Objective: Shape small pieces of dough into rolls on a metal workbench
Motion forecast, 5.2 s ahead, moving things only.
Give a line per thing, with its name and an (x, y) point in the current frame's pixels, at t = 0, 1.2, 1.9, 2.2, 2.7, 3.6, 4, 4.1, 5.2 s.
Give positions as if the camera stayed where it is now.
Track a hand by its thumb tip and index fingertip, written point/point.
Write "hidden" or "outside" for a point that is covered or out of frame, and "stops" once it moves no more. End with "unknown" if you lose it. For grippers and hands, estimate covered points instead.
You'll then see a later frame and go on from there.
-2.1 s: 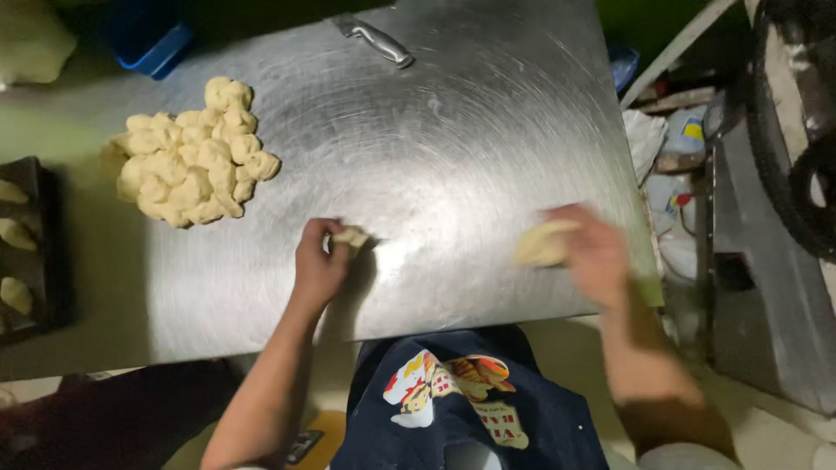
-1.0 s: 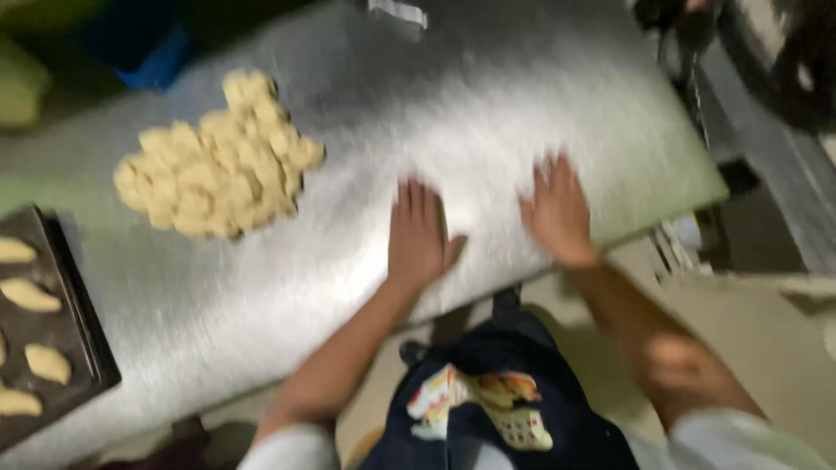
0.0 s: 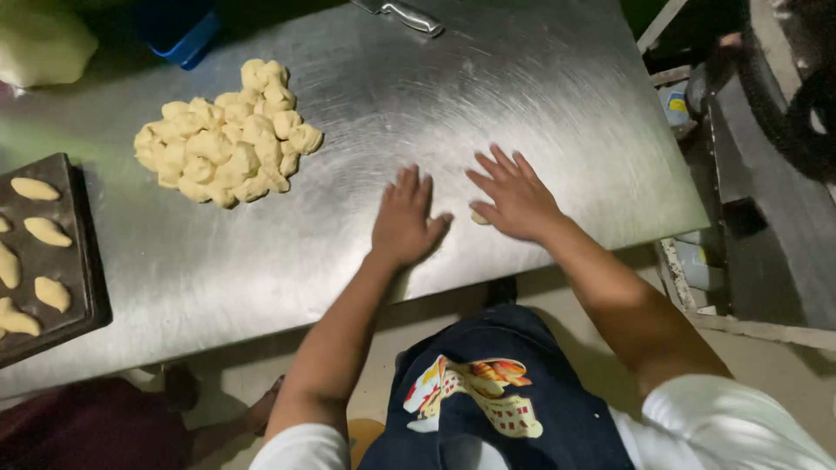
small dough piece: hidden (407, 170) (329, 400) hidden hidden hidden hidden hidden hidden
small dough piece: (481, 217) (495, 168) (350, 397) hidden hidden hidden hidden hidden hidden
small dough piece: hidden hidden hidden hidden hidden (236, 160) (199, 184) (203, 200) hidden
small dough piece: (306, 138) (306, 138) (306, 138) (306, 138) (306, 138) (359, 164) (491, 215) (487, 216) hidden
left hand: (451, 219)/(428, 179) (381, 99)/(361, 85) (357, 402)/(334, 379) outside/(297, 449) (318, 347)/(278, 336) (252, 166)/(236, 151) (190, 193)/(185, 177) (193, 215)/(180, 199) (397, 219)/(371, 228)
right hand: (472, 208)/(467, 176) (472, 121)/(481, 91) (370, 451)/(331, 396) (351, 359)/(335, 309) (340, 174)/(340, 132) (357, 171)/(349, 163) (487, 231)/(496, 218) (480, 228)/(491, 213) (457, 221)/(455, 172)

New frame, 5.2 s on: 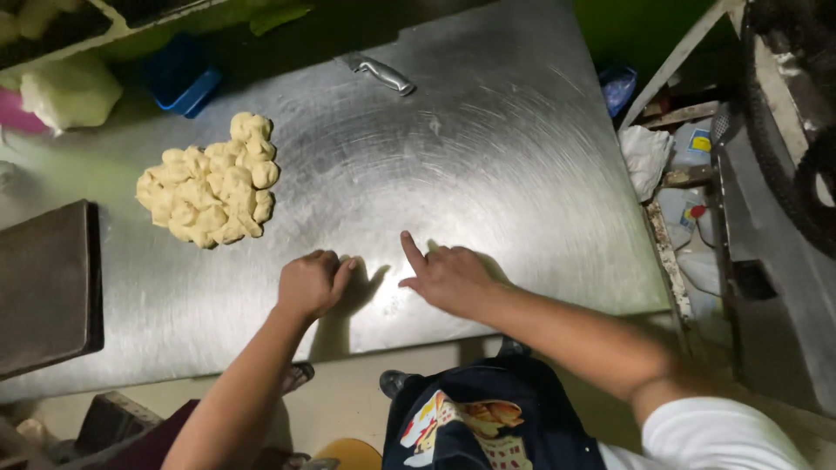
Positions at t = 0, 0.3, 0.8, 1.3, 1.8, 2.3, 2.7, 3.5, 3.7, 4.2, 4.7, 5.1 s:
small dough piece: hidden hidden hidden (347, 236) (372, 313) (372, 316) (370, 235) (307, 310) (244, 419) hidden hidden hidden
small dough piece: hidden hidden (428, 320) (417, 238) (427, 303) (431, 305) (431, 242) (359, 267) (259, 418) hidden hidden hidden
small dough piece: hidden hidden hidden hidden hidden hidden hidden hidden hidden hidden (329, 210) (379, 277)
small dough piece: hidden hidden hidden hidden hidden hidden hidden hidden hidden hidden (341, 184) (525, 202)
left hand: (355, 269)/(334, 274) (364, 255)/(347, 225) (347, 339)/(347, 306) (339, 180)/(310, 159) (371, 329)/(369, 308) (368, 346)/(365, 313) (364, 172)/(325, 150) (339, 311)/(319, 297) (270, 430)/(252, 409) (67, 225)/(57, 225) (312, 314)/(293, 293) (392, 279)/(380, 269)
right hand: (402, 281)/(402, 234) (392, 255)/(395, 221) (416, 343)/(437, 289) (379, 190)/(397, 155) (422, 318)/(420, 287) (431, 320)/(439, 302) (396, 212)/(401, 161) (361, 260)/(373, 208) (272, 218)/(265, 180) (257, 121)/(264, 100) (330, 203)/(342, 166) (510, 214)/(515, 205)

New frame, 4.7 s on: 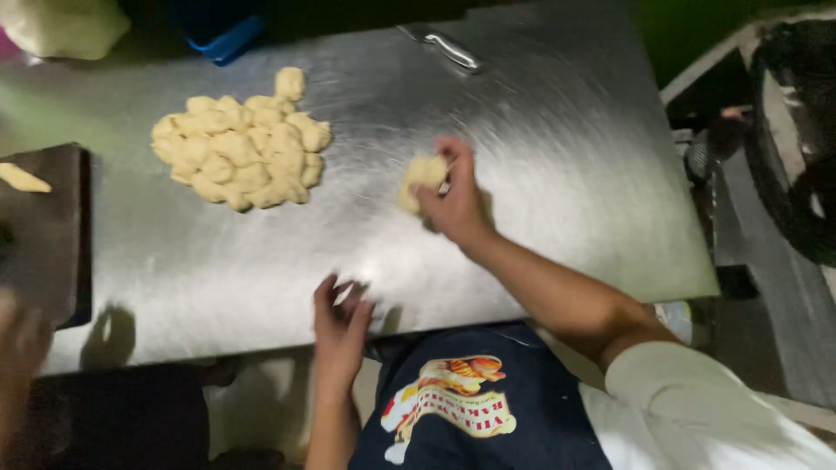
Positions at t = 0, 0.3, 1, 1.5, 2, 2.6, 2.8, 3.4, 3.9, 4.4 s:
small dough piece: (413, 197) (442, 272) hidden hidden hidden hidden (454, 271) (444, 237) (436, 211) (446, 286)
small dough piece: (430, 171) (605, 205) hidden hidden (521, 271) (518, 229) (520, 264) (523, 267) (521, 197) (557, 275)
left hand: (369, 308)/(341, 284) (456, 274)/(441, 263) (468, 208)/(454, 164) (468, 240)/(450, 221) (455, 261)/(461, 225) (467, 213)/(441, 175) (457, 291)/(453, 253) (452, 298)/(446, 260) (428, 132)/(393, 106) (442, 290)/(437, 268)
right hand: (415, 190)/(434, 153) (588, 215)/(595, 207) (501, 208)/(521, 169) (520, 221)/(542, 223) (505, 279)/(513, 228) (502, 193)/(507, 166) (518, 271)/(514, 245) (520, 274)/(532, 240) (495, 142)/(515, 99) (557, 275)/(552, 255)

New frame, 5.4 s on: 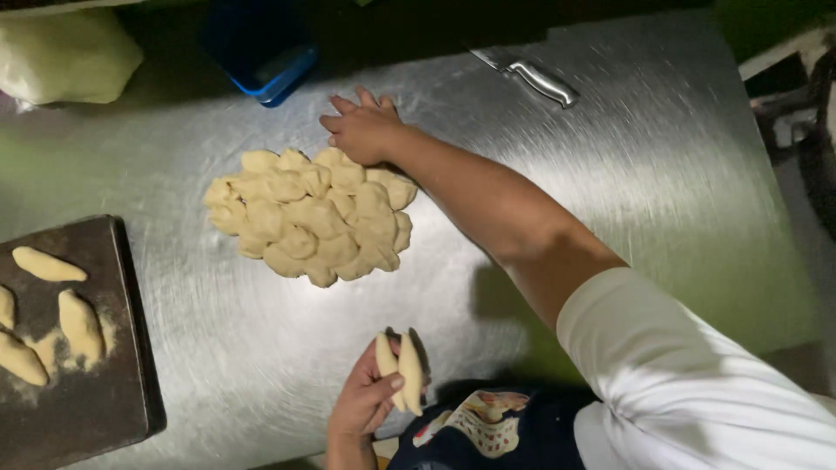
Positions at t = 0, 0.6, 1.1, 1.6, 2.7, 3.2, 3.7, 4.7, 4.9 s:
small dough piece: (389, 369) (396, 416) hidden hidden hidden hidden hidden hidden hidden
small dough piece: (411, 372) (418, 412) hidden hidden hidden hidden hidden hidden hidden
small dough piece: hidden (512, 217) (553, 251) (560, 255) (675, 278) hidden hidden (635, 244) (632, 263)
small dough piece: hidden hidden hidden hidden hidden (528, 291) (521, 287) (508, 278) (513, 294)
left hand: (403, 376)/(402, 352) (412, 426)/(399, 386) unknown
right hand: (330, 134)/(321, 115) (499, 196)/(494, 187) (539, 248)/(539, 232) (542, 254)/(542, 240) (650, 280)/(673, 261) (684, 270)/(696, 238) (646, 271)/(666, 267) (608, 192)/(623, 154) (617, 226)/(624, 190)

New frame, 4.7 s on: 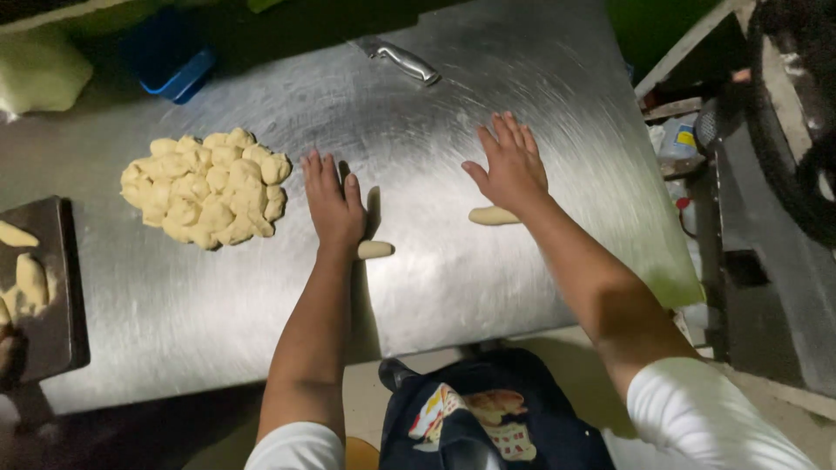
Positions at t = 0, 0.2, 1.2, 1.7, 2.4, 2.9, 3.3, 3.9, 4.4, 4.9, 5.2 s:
small dough piece: (494, 215) (491, 233) (447, 245) (491, 280) hidden hidden hidden hidden hidden hidden hidden
small dough piece: (374, 249) (383, 265) (371, 253) (391, 303) hidden hidden hidden hidden hidden hidden hidden
small dough piece: hidden hidden hidden hidden hidden (187, 155) (383, 261) hidden hidden hidden hidden
small dough piece: hidden hidden hidden hidden hidden (226, 172) (479, 287) hidden hidden hidden (479, 222)
left hand: (353, 176)/(329, 155) (381, 223)/(354, 196) (368, 192)/(329, 157) (399, 313)/(378, 285) (144, 424)/(132, 428) (262, 423)/(240, 409) (384, 263)/(373, 250) (413, 222)/(397, 187) (419, 254)/(407, 210) (420, 263)/(425, 206) (416, 245)/(387, 195)
right hand: (463, 166)/(480, 130) (472, 198)/(483, 164) (422, 206)/(430, 159) (487, 283)/(480, 258) (217, 176)/(226, 145) (223, 157)/(211, 148) (468, 281)/(467, 254) (496, 219)/(509, 203) (490, 227)/(516, 218) (465, 237)/(474, 185) (466, 185)/(484, 151)

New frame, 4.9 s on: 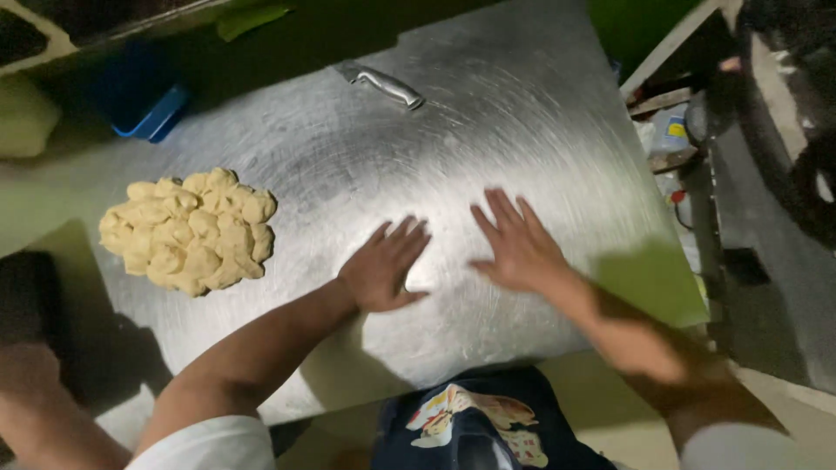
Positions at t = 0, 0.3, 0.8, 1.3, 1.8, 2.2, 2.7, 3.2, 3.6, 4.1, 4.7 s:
small dough piece: hidden hidden (389, 325) (407, 242) (405, 277) (305, 316) (222, 384) hidden hidden hidden hidden
small dough piece: hidden (483, 245) (513, 307) (476, 261) (489, 281) (343, 278) (238, 384) hidden hidden hidden hidden
small dough piece: hidden hidden hidden hidden hidden hidden hidden (410, 88) (402, 273) hidden hidden
small dough piece: hidden hidden hidden hidden hidden hidden hidden (392, 47) (435, 228) hidden hidden
left hand: (426, 293)/(426, 233) (420, 274)/(386, 226) (397, 323)/(370, 305) (403, 199)/(366, 164) (416, 286)/(394, 247) (317, 319)/(299, 292) (239, 380)/(227, 369) (209, 448)/outside (394, 295)/(374, 283) (414, 264)/(403, 225) (420, 296)/(401, 252)
right hand: (470, 263)/(476, 207) (468, 209)/(484, 173) (515, 289)/(539, 276) (454, 236)/(462, 170) (486, 288)/(478, 253) (362, 283)/(347, 242) (218, 184)/(185, 166) (406, 75)/(420, 46) (442, 234)/(452, 204) (473, 231)/(485, 193) (494, 235)/(512, 211)

